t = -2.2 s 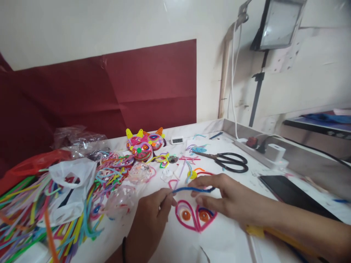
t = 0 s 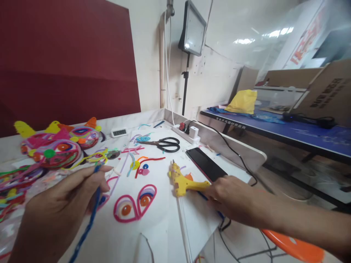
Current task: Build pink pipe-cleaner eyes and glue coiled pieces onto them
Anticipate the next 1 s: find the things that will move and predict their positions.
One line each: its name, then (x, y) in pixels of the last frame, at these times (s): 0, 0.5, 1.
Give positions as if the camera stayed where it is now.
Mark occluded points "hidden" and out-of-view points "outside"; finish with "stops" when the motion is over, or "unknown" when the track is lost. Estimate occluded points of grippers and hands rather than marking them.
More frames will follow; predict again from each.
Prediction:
straight blue pipe cleaner: (209, 202) (185, 196) (150, 187)

